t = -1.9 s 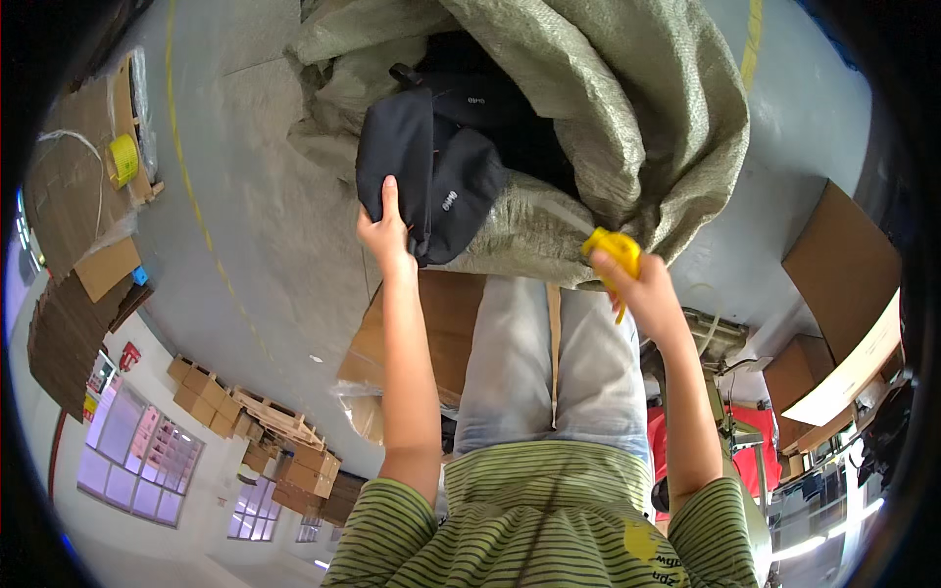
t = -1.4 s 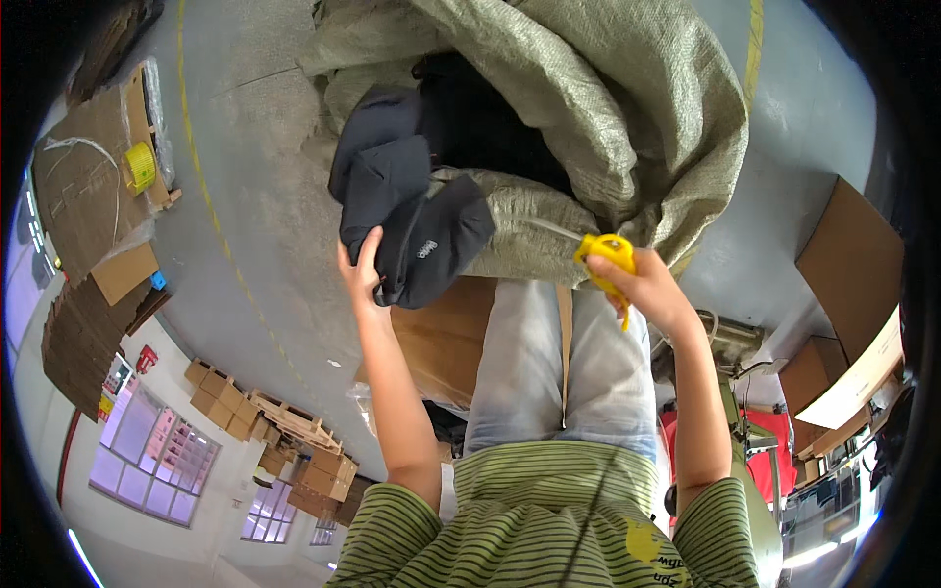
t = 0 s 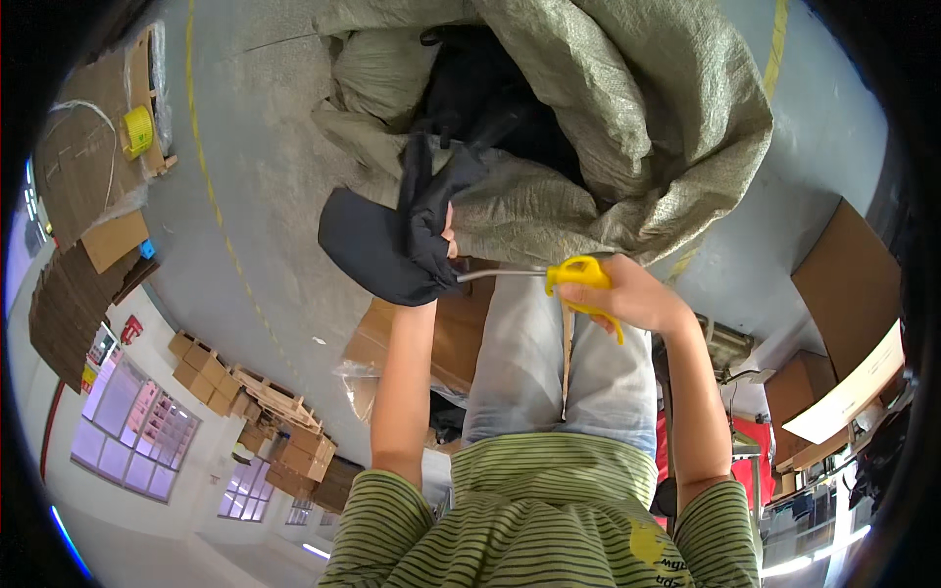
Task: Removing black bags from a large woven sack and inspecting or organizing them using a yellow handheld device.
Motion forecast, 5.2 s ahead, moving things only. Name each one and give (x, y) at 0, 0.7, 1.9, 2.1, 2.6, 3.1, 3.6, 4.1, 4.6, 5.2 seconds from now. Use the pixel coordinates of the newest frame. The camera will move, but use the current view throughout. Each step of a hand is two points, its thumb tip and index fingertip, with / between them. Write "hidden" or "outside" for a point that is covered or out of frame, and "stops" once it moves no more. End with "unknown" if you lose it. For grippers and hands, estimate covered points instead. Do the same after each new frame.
yellow air blow gun: (582, 276) (576, 231) (612, 243) (616, 238) (634, 229) (627, 220) (597, 221) (532, 247) (509, 229) (557, 226)
black fabric bag: (400, 232) (437, 228) (438, 407) (441, 405) hidden hidden hidden hidden hidden hidden
black fabric bag: hidden hidden hidden hidden hidden (460, 112) (420, 167) (394, 208) (404, 228) (400, 259)
left hand: (434, 222)/(439, 197) (405, 237)/(423, 225) (412, 396)/(393, 404) (454, 263)/(464, 264) (512, 149)/(514, 127) (473, 112)/(455, 102) (411, 172)/(427, 172) (386, 220)/(369, 213) (355, 234)/(379, 216) (390, 250)/(413, 242)
right hand: (567, 266)/(583, 284) (555, 241)/(580, 255) (596, 247)/(612, 268) (598, 239)/(608, 262) (621, 224)/(610, 243) (610, 217)/(608, 246) (571, 234)/(593, 259) (511, 261)/(550, 271) (489, 246)/(526, 251) (539, 228)/(556, 256)

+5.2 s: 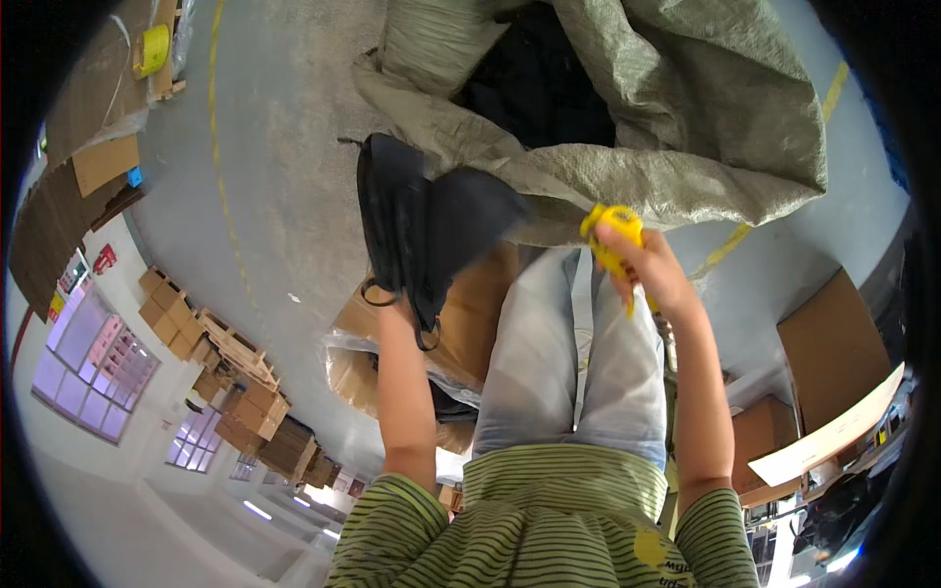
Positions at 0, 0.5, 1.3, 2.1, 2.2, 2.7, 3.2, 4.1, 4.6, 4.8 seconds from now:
yellow air blow gun: (615, 231) (616, 271) (645, 280) (632, 256) (637, 253) (664, 245) (646, 169) (623, 206) (618, 192) (608, 214)
black fabric bag: (426, 228) (394, 383) hidden hidden hidden hidden hidden hidden hidden hidden
black fabric bag: hidden hidden (512, 50) (517, 58) (515, 56) (501, 73) (499, 123) (415, 187) (394, 198) (409, 220)
left hand: (417, 216)/(445, 212) (390, 373)/(392, 360) (549, 62)/(488, 55) (534, 79)/(519, 69) (527, 82)/(510, 69) (490, 96)/(460, 79) (487, 156)/(459, 150) (421, 173)/(426, 176) (382, 198)/(401, 204) (405, 187)/(409, 195)
right hand: (599, 229)/(604, 261) (602, 279)/(623, 297) (631, 279)/(625, 288) (615, 252)/(614, 260) (620, 250)/(622, 253) (643, 238)/(643, 267) (631, 164)/(643, 182) (603, 206)/(615, 237) (585, 214)/(614, 227) (588, 216)/(603, 247)

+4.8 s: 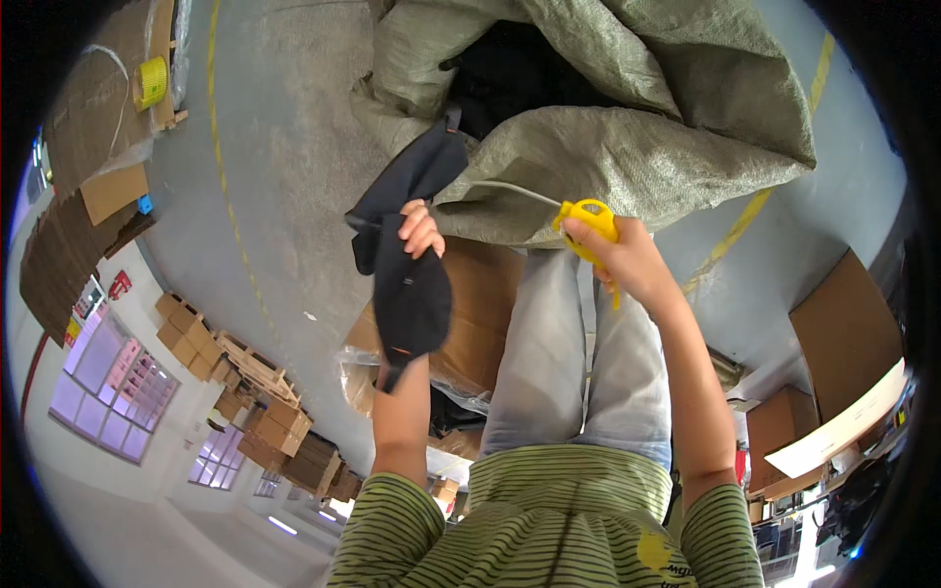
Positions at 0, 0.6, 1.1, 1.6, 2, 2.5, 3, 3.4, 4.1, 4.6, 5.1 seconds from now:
yellow air blow gun: (588, 223) (614, 289) (630, 279) (635, 242) (611, 230) (615, 237) (624, 231) (603, 222) (625, 236) (594, 234) (608, 242)
black fabric bag: (403, 243) (410, 416) hidden hidden hidden hidden hidden hidden hidden hidden hidden
black fabric bag: hidden hidden hidden (474, 95) (465, 121) (474, 150) (466, 164) (505, 207) (440, 142) (430, 211) (422, 408)
left hand: (397, 211)/(401, 219) (397, 439)/(380, 443) (475, 129)/(492, 92) (494, 111)/(474, 101) (446, 89)/(395, 101) (470, 125)/(437, 87) (450, 117)/(440, 91) (504, 173)/(525, 130) (403, 154)/(438, 166) (428, 211)/(403, 206) (432, 386)/(408, 373)
right hand: (567, 229)/(588, 257) (596, 301)/(615, 315) (617, 276)/(609, 297) (634, 230)/(611, 243) (594, 228)/(601, 251) (599, 238)/(613, 266) (607, 232)/(626, 256) (589, 226)/(612, 249) (609, 231)/(625, 253) (576, 235)/(594, 261) (592, 247)/(606, 260)

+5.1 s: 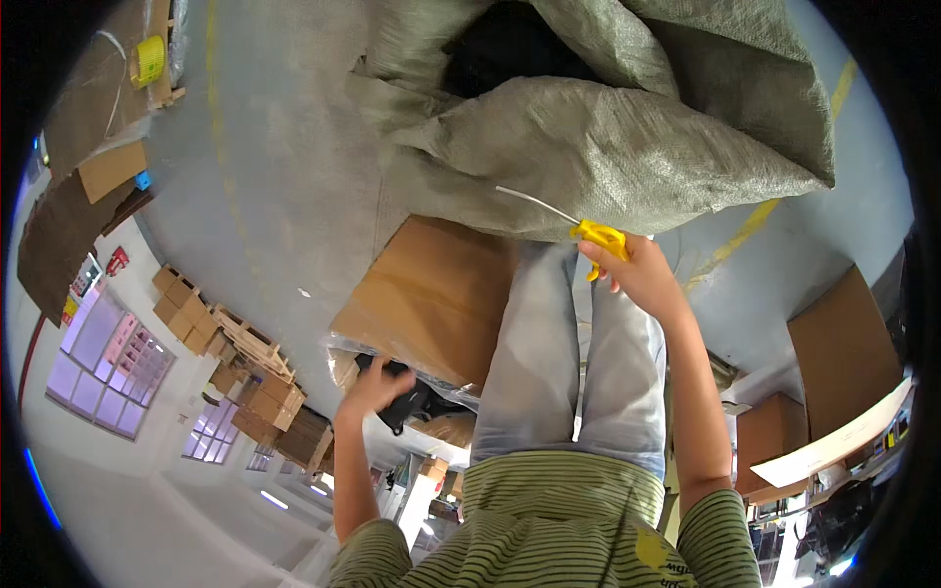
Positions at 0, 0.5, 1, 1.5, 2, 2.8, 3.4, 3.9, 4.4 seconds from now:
yellow air blow gun: (601, 241) (655, 198) (707, 176) (662, 129) (750, 113) (739, 126) (737, 199) (659, 228) (620, 235)
black fabric bag: hidden hidden hidden hidden hidden (609, 131) (577, 104) (494, 142) (449, 154)
large green woven sack: (593, 106) (603, 133) (594, 129) (604, 139) (600, 121) (610, 132) (600, 128) stops
left hand: (413, 379)/(389, 362) (630, 291)/(629, 283) (602, 147)/(573, 124) (697, 220)/(701, 206) (580, 94)/(534, 69) (622, 98)/(593, 101) (569, 89)/(554, 89) (465, 138)/(481, 139) (432, 149)/(460, 141)
right hand: (584, 247)/(598, 260) (644, 190)/(630, 177) (704, 158)/(692, 174) (660, 104)/(655, 147) (755, 94)/(739, 117) (743, 109)/(706, 122) (731, 183)/(707, 193) (647, 218)/(653, 247) (596, 242)/(610, 250)

